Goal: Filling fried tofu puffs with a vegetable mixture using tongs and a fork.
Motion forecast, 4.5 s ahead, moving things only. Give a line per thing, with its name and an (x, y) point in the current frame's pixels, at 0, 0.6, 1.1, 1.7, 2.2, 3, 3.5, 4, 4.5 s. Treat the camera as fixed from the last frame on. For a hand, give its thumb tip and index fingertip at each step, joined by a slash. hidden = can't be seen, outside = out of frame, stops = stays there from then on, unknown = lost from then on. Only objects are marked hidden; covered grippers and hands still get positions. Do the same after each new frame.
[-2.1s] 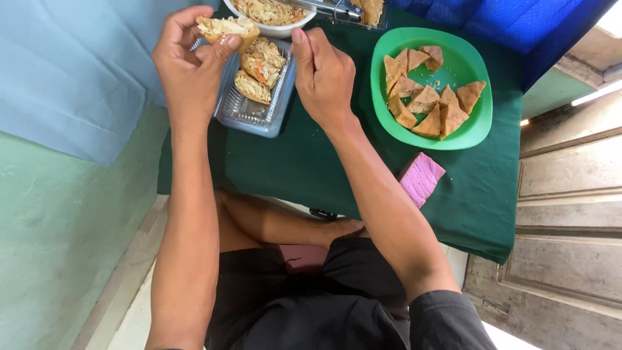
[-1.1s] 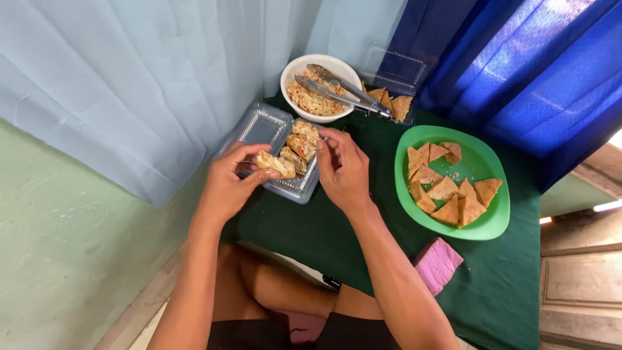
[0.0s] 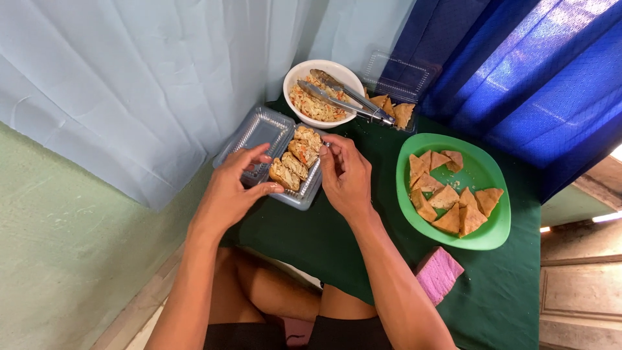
clear clamshell box of tofu triangles: (392, 108) (392, 108) (392, 108) (392, 108) (394, 116) (416, 98) (389, 102) stops
left hand: (282, 192)/(269, 146) (295, 97)/(304, 95) (309, 84)/(318, 84) (332, 84)/(338, 82) (374, 63)/(377, 56) (388, 60)/(388, 50) (265, 85)/(267, 94) (265, 126)/(278, 116) (270, 118)/(274, 119)
right hand: (326, 148)/(322, 138) (328, 122)/(319, 99) (335, 112)/(332, 81) (427, 92)/(423, 87) (426, 117)/(426, 115) (441, 133)/(434, 134) (384, 110)/(372, 105) (339, 141)/(336, 135) (337, 143)/(336, 136)

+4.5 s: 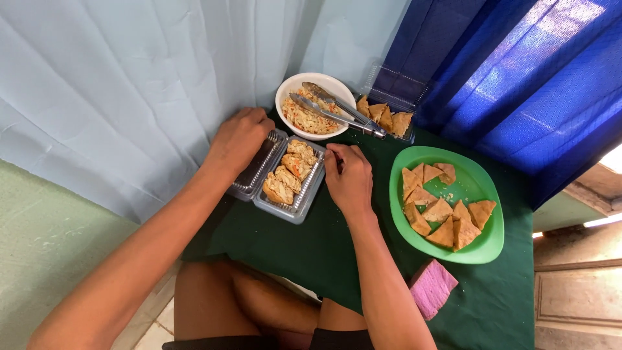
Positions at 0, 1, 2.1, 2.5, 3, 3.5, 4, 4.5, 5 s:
stuffed fried tofu puff: (278, 190) (278, 190) (278, 190) (278, 190) (269, 199) (269, 196) (274, 180) (347, 128) (392, 87)
clear plastic clamshell box: (290, 177) (288, 182) (285, 182) (282, 185) (284, 184) (283, 183) (296, 167) (384, 126) (426, 86)
left hand: (262, 128)/(266, 130) (265, 136)/(260, 106) (242, 190)/(238, 167) (248, 194)/(249, 169) (255, 207)/(264, 182) (246, 202)/(255, 174) (253, 182)/(264, 152) (338, 104)/(356, 85) (395, 48)/(408, 49)
right hand: (331, 153)/(329, 146) (331, 155)/(327, 158) (324, 153)/(320, 153) (315, 162)/(317, 159) (316, 136)/(318, 152) (319, 160)/(315, 157) (341, 153)/(337, 149) (424, 126)/(419, 129) (455, 103)/(448, 99)

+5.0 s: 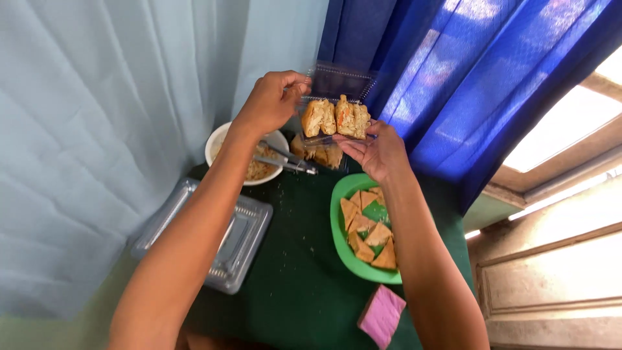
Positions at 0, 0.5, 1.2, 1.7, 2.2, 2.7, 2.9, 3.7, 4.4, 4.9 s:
stuffed fried tofu puff: (312, 118) (322, 97) (325, 104) (312, 130) (306, 127) (306, 127) (306, 127) (299, 128) (291, 129) (291, 129)
clear plastic clamshell box: (335, 118) (343, 102) (345, 109) (331, 135) (326, 133) (325, 133) (325, 135) (319, 128) stops
left hand: (299, 87)/(312, 86) (310, 64)/(319, 68) (321, 88)/(316, 84) (307, 103)/(304, 102) (307, 96)/(310, 87) (314, 103)/(319, 86) (312, 104)/(318, 81) (327, 119)/(310, 129) (209, 227)/(207, 204) (205, 241)/(223, 225)
right hand: (369, 126)/(364, 123) (376, 113)/(374, 107) (376, 121)/(371, 118) (359, 139)/(358, 138) (359, 142)/(359, 143) (359, 144)/(357, 144) (359, 145)/(358, 144) (365, 131)/(359, 138) (251, 215)/(249, 201) (246, 206)/(237, 196)

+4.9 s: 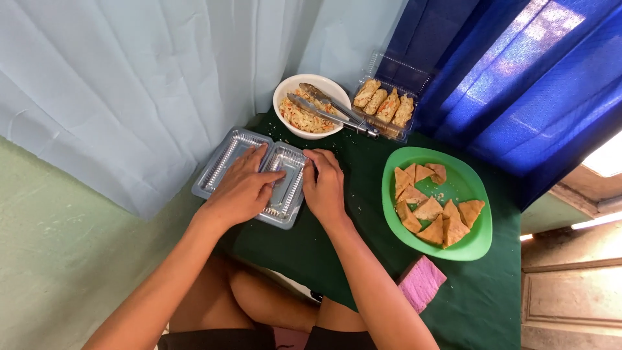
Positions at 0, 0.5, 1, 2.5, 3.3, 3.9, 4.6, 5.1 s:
stack of clear plastic clamshell boxes: (253, 178) (253, 179) (258, 179) (235, 163) (241, 166) stops
left hand: (265, 188)/(281, 177) (272, 166)/(262, 148) (285, 233)/(293, 192) (243, 190)/(241, 175) (250, 203)/(236, 176) (246, 206)/(235, 179) stops
right hand: (309, 161)/(303, 151) (311, 160)/(304, 149) (349, 192)/(344, 170) (289, 173)/(290, 156) (286, 168)/(283, 150) (264, 171)/(262, 147) (301, 173)/(303, 154) (274, 174)/(280, 167)

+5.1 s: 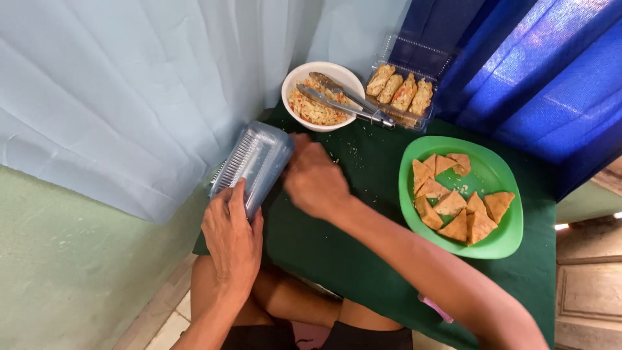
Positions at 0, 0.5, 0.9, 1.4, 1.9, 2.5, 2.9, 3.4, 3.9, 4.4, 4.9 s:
stack of clear plastic clamshell boxes: (249, 165) (250, 163) (252, 163) (252, 163) (255, 178) (244, 194) (279, 175) stops
left hand: (258, 207)/(243, 178) (256, 215)/(243, 178) (260, 207)/(245, 178) (260, 207)/(247, 178) (270, 221)/(278, 196) (273, 215)/(287, 201) (328, 241)/(339, 205) (377, 260)/(369, 216) (374, 254)/(356, 210) (374, 256)/(348, 200) (372, 259)/(355, 214)
right hand: (284, 170)/(289, 162) (267, 211)/(267, 192) (287, 240)/(276, 203) (309, 245)/(297, 205) (296, 226)/(286, 196) (315, 186)/(317, 160) (362, 218)/(349, 192) (390, 182)/(386, 159) (360, 155)/(367, 135) (373, 165)/(390, 145) (362, 161)/(362, 137)

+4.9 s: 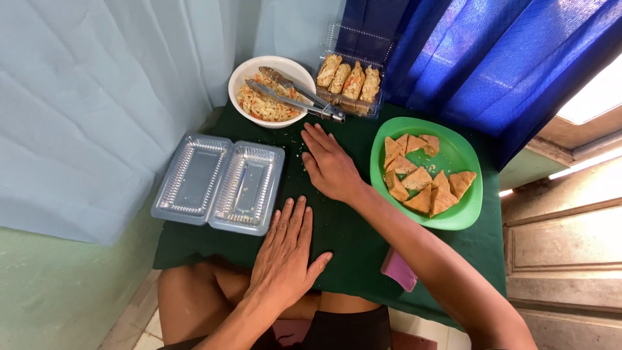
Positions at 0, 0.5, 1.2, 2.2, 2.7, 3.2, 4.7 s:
stack of clear plastic clamshell boxes: (220, 184) (220, 184) (356, 195) (461, 271) stops
left hand: (328, 254)/(306, 211) (264, 223)/(266, 215) (311, 205)/(296, 174) (245, 151)/(230, 122) (234, 173)/(227, 140) (238, 158)/(227, 126) (310, 221)/(313, 182)
right hand: (307, 158)/(304, 133) (300, 148)/(297, 145) (415, 176)/(410, 164) (305, 176)/(313, 154) (247, 166)/(238, 139) (291, 157)/(294, 141) (367, 154)/(349, 139)

